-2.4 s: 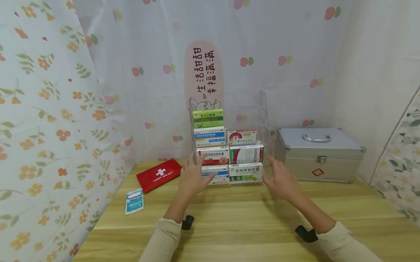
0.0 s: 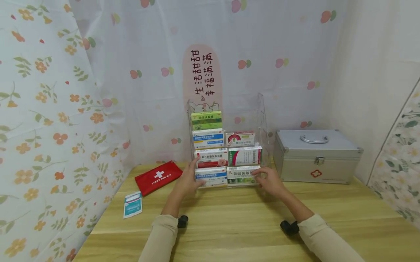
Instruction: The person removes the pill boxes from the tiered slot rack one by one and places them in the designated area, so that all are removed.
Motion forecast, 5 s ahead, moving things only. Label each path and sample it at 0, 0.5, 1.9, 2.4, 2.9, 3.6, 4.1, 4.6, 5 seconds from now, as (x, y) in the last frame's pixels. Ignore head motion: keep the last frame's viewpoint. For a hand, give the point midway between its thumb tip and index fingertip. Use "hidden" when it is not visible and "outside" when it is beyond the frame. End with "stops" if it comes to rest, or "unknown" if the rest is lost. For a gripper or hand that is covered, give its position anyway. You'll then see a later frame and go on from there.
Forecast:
white pill box with green picture strip: (243, 175) (245, 170) (251, 165) (254, 169) (258, 176) (263, 190) (264, 192) (259, 193) (258, 194)
right hand: (256, 178) (258, 173) (268, 163) (272, 166) (275, 172) (277, 182) (277, 185) (273, 188) (273, 190)

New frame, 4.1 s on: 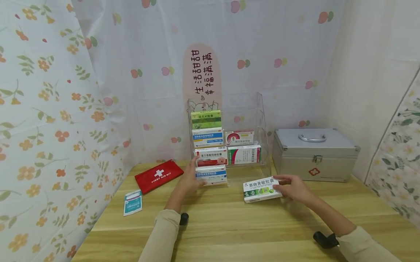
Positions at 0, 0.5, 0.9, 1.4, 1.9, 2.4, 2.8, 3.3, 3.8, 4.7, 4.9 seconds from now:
white pill box with green picture strip: (262, 189) (258, 190) (256, 191) (256, 192) (256, 192) (255, 192) (254, 192) (252, 194) stops
right hand: (276, 183) (272, 186) (272, 188) (271, 189) (272, 189) (271, 189) (271, 185) (259, 178) (247, 176) (224, 174) (223, 174)

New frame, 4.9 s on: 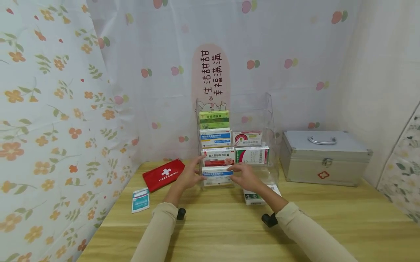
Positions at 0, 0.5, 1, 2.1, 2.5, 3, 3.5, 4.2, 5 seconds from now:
white pill box with blue stripe: (218, 175) (218, 175) (218, 176) (225, 169) (230, 167) (235, 171) (236, 182) (233, 190) (232, 189)
right hand: (230, 175) (230, 177) (229, 180) (237, 171) (243, 169) (249, 172) (250, 181) (246, 188) (245, 186)

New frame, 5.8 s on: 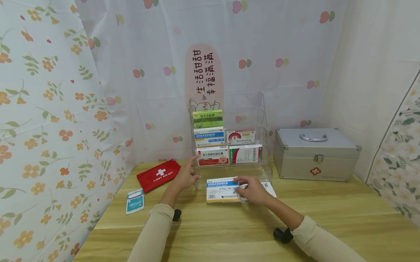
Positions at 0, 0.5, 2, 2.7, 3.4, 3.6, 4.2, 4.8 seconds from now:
right hand: (236, 187) (235, 189) (231, 187) (233, 188) (238, 181) (240, 177) (248, 163) (253, 153)

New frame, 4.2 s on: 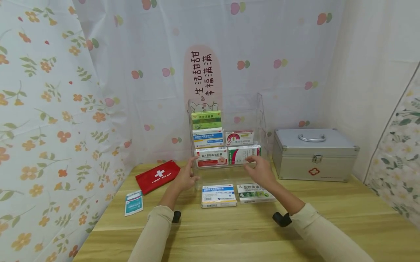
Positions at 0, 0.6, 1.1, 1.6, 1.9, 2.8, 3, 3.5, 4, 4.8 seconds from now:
white pill box with green and magenta ends: (244, 155) (244, 155) (244, 154) (244, 155) (243, 156) (243, 156) (243, 155) (244, 151) (243, 150) (244, 145)
right hand: (247, 163) (252, 154) (253, 153) (255, 154) (256, 155) (255, 154) (256, 152) (257, 148) (256, 147) (258, 145)

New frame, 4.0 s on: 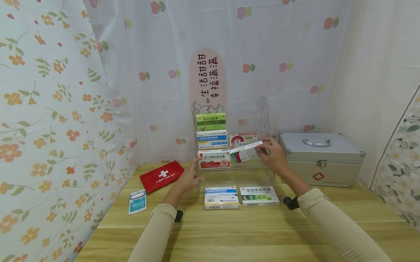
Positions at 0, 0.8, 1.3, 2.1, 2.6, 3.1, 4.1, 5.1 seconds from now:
white pill box with green and magenta ends: (247, 152) (248, 148) (250, 151) (246, 165) (243, 173) (237, 187) (230, 214) (225, 216)
right hand: (260, 150) (263, 147) (265, 152) (264, 162) (261, 171) (255, 183) (244, 207) (241, 211)

